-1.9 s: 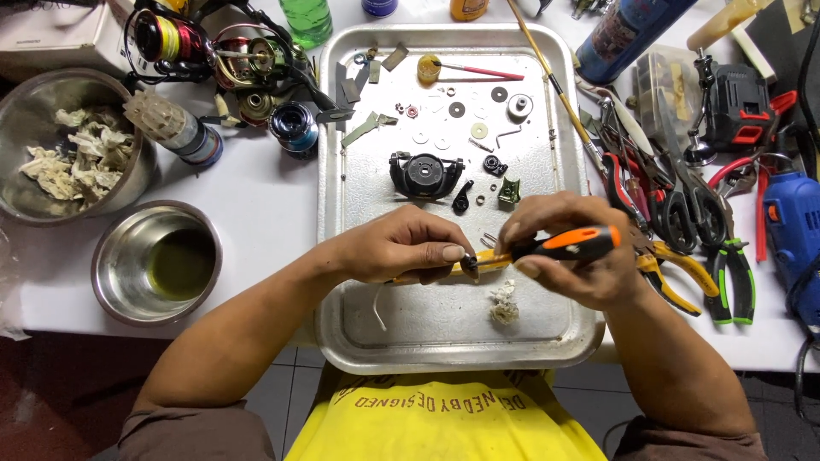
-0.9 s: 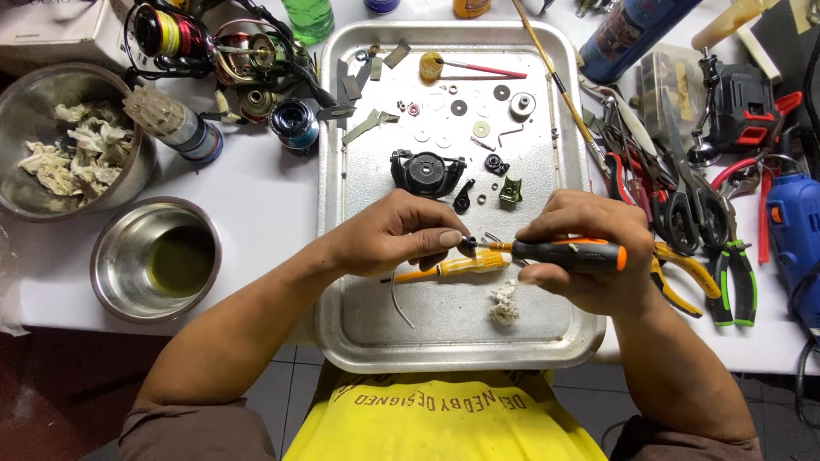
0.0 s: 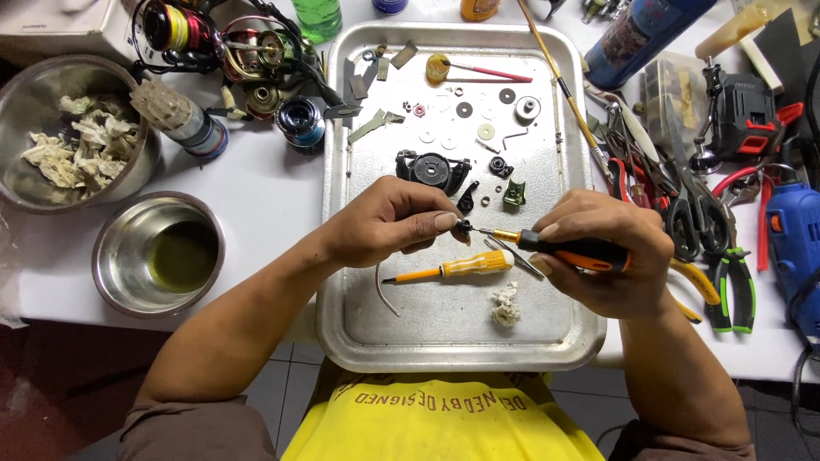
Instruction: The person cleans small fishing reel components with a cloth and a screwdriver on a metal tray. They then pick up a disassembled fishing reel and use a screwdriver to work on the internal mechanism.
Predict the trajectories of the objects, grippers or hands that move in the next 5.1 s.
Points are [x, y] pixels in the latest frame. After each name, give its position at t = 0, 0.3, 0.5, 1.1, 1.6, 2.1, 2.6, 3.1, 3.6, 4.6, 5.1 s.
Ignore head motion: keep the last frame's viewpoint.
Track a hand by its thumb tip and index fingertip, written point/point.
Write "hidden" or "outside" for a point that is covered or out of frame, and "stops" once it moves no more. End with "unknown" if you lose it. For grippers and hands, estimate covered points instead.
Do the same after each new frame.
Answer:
black and orange screwdriver: [561, 247] [555, 249] [572, 243] [554, 247] [550, 240] [547, 247] [546, 265] [548, 257] [533, 258] [550, 274] [551, 237]
left hand: [449, 223]/[463, 239] [452, 224]/[466, 240] [451, 224]/[465, 240] [453, 229]/[470, 243] [452, 223]/[469, 241] [455, 224]/[473, 237] [462, 224]/[475, 239] [460, 225]/[473, 239] [456, 223]/[471, 239] [458, 233]/[471, 249] [459, 211]/[479, 209]
right hand: [532, 261]/[550, 234] [525, 261]/[544, 235] [548, 257]/[577, 229] [528, 256]/[541, 237] [526, 251]/[538, 230] [522, 262]/[526, 242] [526, 259]/[515, 274] [526, 256]/[520, 260] [535, 254]/[509, 277] [527, 275]/[521, 273] [529, 248]/[526, 223]

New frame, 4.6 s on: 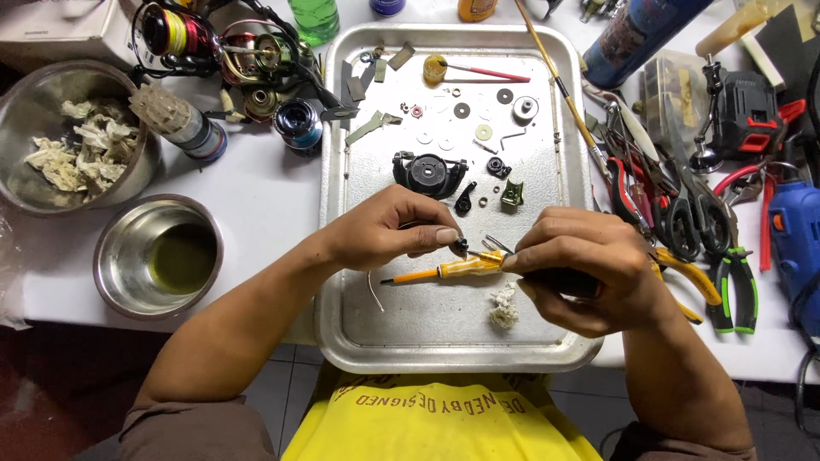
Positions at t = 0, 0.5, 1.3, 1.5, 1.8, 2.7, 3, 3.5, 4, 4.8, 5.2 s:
black and orange screwdriver: [541, 274] [543, 237] [552, 222] [563, 223] [555, 242] [559, 245] [556, 244] [548, 248] [554, 222] [548, 241] [538, 256]
curved bail wire with black end: [404, 233] [405, 234] [423, 221] [416, 229] [400, 231] [399, 234] [399, 234] [404, 234] [430, 227] [425, 237] [393, 254]
left hand: [451, 234]/[465, 250] [451, 212]/[471, 210] [455, 224]/[469, 208] [455, 220]/[465, 207] [448, 212]/[468, 219] [449, 214]/[467, 224] [451, 214]/[468, 227] [453, 218]/[468, 229] [458, 225]/[471, 212] [451, 215]/[470, 213] [448, 224]/[465, 241]
right hand: [518, 276]/[512, 274] [521, 248]/[518, 223] [523, 215]/[521, 207] [538, 218]/[539, 206] [527, 248]/[528, 225] [532, 247]/[532, 231] [527, 248]/[527, 232] [522, 245]/[522, 236] [536, 215]/[521, 215] [523, 248]/[526, 222] [507, 264]/[506, 241]

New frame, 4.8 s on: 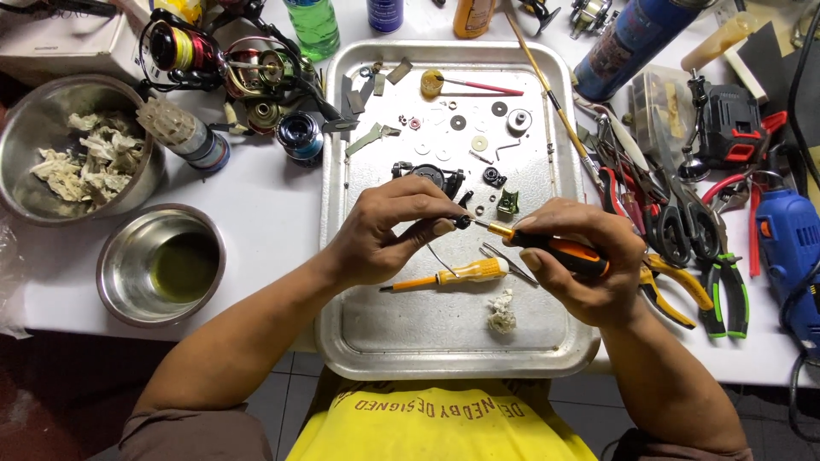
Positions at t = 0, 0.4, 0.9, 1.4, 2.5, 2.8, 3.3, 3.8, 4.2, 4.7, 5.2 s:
black and orange screwdriver: [545, 245] [530, 260] [530, 264] [520, 268] [519, 229] [527, 307] [506, 313] [482, 320] [521, 254] [500, 290] [500, 290]
curved bail wire with black end: [425, 241] [394, 257] [390, 268] [387, 273] [382, 253] [378, 253] [404, 272] [407, 259] [392, 256] [386, 258] [386, 250]
small crumpled white cloth: [500, 312] [500, 312] [500, 312] [500, 312] [500, 312] [500, 312] [500, 312] [465, 328] [440, 328] [444, 336] [470, 252]
left hand: [451, 220]/[469, 217] [448, 228]/[464, 245] [444, 243]/[471, 256] [447, 260]/[462, 284] [422, 230]/[437, 249] [420, 222]/[435, 242] [453, 249]/[462, 261] [448, 230]/[461, 237] [437, 213]/[449, 226] [442, 226]/[455, 238] [443, 221]/[460, 242]
right hand: [521, 252]/[523, 226] [505, 267]/[504, 244] [508, 277]/[503, 263] [506, 286]/[496, 272] [539, 235]/[504, 213] [525, 316]/[534, 307] [506, 323]/[498, 304] [499, 329]/[487, 312] [525, 252]/[530, 240] [466, 378]/[441, 359] [479, 254]/[475, 233]

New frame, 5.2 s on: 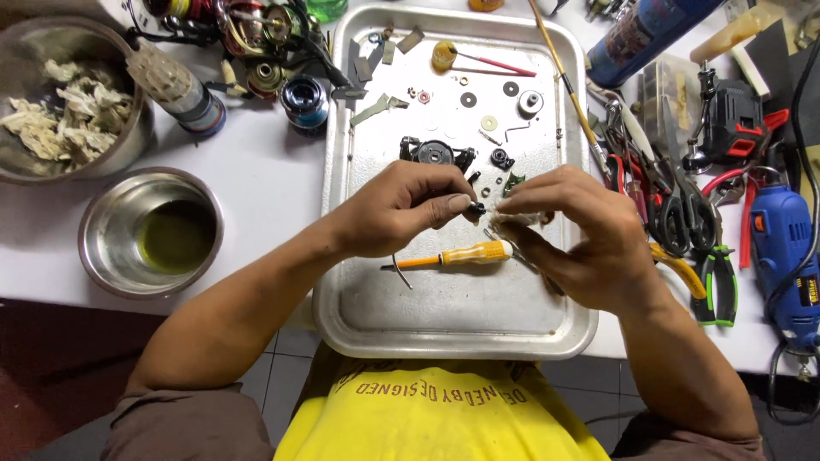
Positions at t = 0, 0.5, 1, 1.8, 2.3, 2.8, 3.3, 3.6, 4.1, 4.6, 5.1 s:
curved bail wire with black end: [404, 224] [423, 207] [422, 204] [468, 196] [467, 205] [464, 204] [407, 181] [451, 187] [437, 232] [439, 243] [458, 237]
small crumpled white cloth: [510, 224] [500, 197] [494, 185] [489, 204] [499, 201] [495, 211] [498, 243] [492, 218] [480, 217] [466, 256] [519, 239]
left hand: [466, 196]/[480, 219] [470, 189]/[483, 205] [470, 183]/[483, 200] [471, 198]/[468, 203] [472, 197]/[475, 214] [473, 203]/[469, 216] [480, 222]/[475, 209] [463, 188]/[466, 191] [426, 153]/[440, 158] [426, 152]/[432, 159] [439, 149]/[443, 158]
right hand: [500, 232]/[499, 210] [486, 207]/[487, 198] [488, 201]/[488, 189] [486, 201]/[485, 189] [490, 203]/[487, 198] [491, 205]/[490, 195] [488, 217]/[485, 215] [499, 204]/[496, 174] [496, 204]/[488, 179] [462, 262]/[453, 239] [507, 229]/[503, 216]

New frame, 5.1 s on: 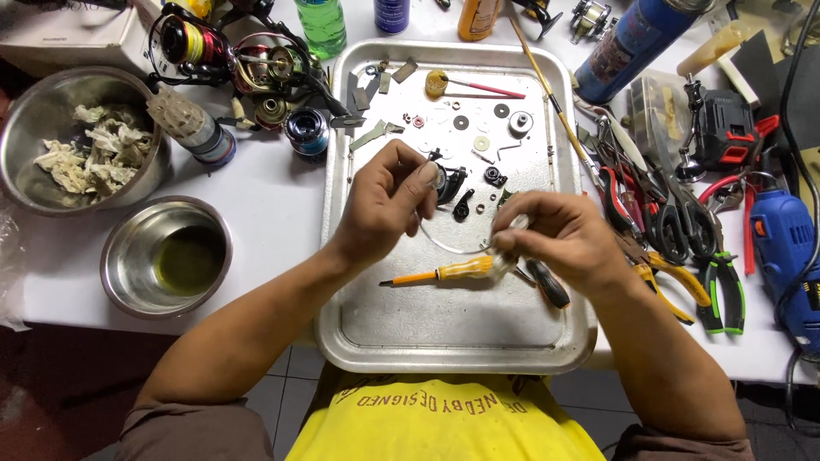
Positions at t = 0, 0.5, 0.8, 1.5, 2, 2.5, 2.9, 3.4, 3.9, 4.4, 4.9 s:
curved bail wire with black end: [451, 250] [483, 234] [503, 194] [485, 228] [499, 260] [515, 159] [524, 189] [524, 192] [506, 213] [503, 223] [495, 221]
small crumpled white cloth: [505, 248] [547, 188] [490, 209] [498, 220] [549, 182] [494, 203] [490, 223] [491, 216] [510, 202] [499, 215] [517, 205]
left hand: [429, 168]/[434, 176] [429, 167]/[432, 182] [439, 183]/[441, 187] [458, 212]/[461, 217] [465, 246]/[466, 248] [456, 210]/[455, 205] [482, 230]/[486, 220] [480, 226]/[489, 226] [457, 225]/[466, 221] [466, 219]/[482, 236] [462, 211]/[477, 231]
right hand: [499, 241]/[495, 228] [555, 176]/[565, 157] [500, 217]/[501, 185] [506, 214]/[506, 203] [562, 179]/[568, 164] [501, 218]/[496, 192] [491, 216]/[486, 208] [487, 217]/[488, 213] [516, 204]/[515, 197] [495, 213]/[495, 213] [516, 207]/[515, 203]

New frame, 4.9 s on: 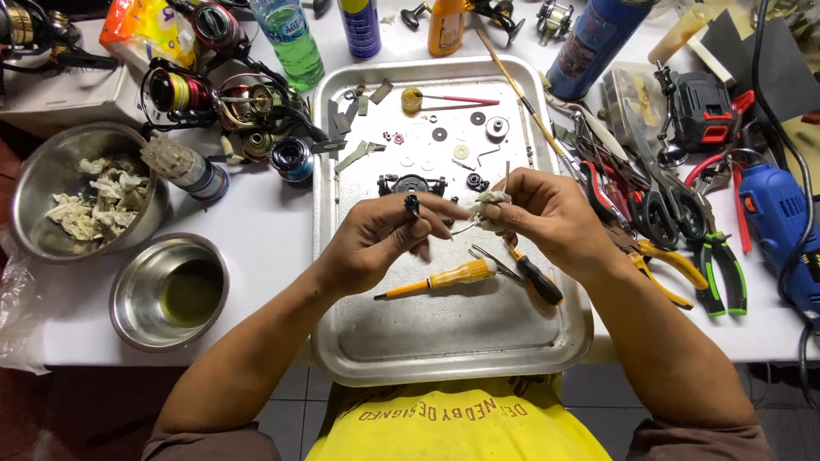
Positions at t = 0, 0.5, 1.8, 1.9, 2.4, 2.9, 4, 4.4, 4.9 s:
curved bail wire with black end: [466, 227] [474, 237] [429, 219] [433, 222] [426, 252] [435, 253] [444, 233] stops
small crumpled white cloth: [491, 209] [472, 240] [500, 204] [502, 202] [521, 179] [459, 235] [460, 244] [461, 239] [456, 248]
left hand: [427, 221]/[445, 238] [417, 205]/[440, 222] [420, 216]/[441, 201] [430, 222]/[453, 214] [434, 214]/[450, 219] [441, 237]/[453, 241] [439, 238]/[446, 244] [443, 242]/[440, 246] [445, 240]/[435, 251]
right hand: [489, 211]/[489, 207] [485, 250]/[457, 209] [499, 208]/[493, 200] [502, 202]/[493, 193] [517, 180]/[515, 162] [469, 233]/[455, 227] [465, 234]/[453, 224] [459, 241]/[454, 216] [457, 244]/[453, 221]

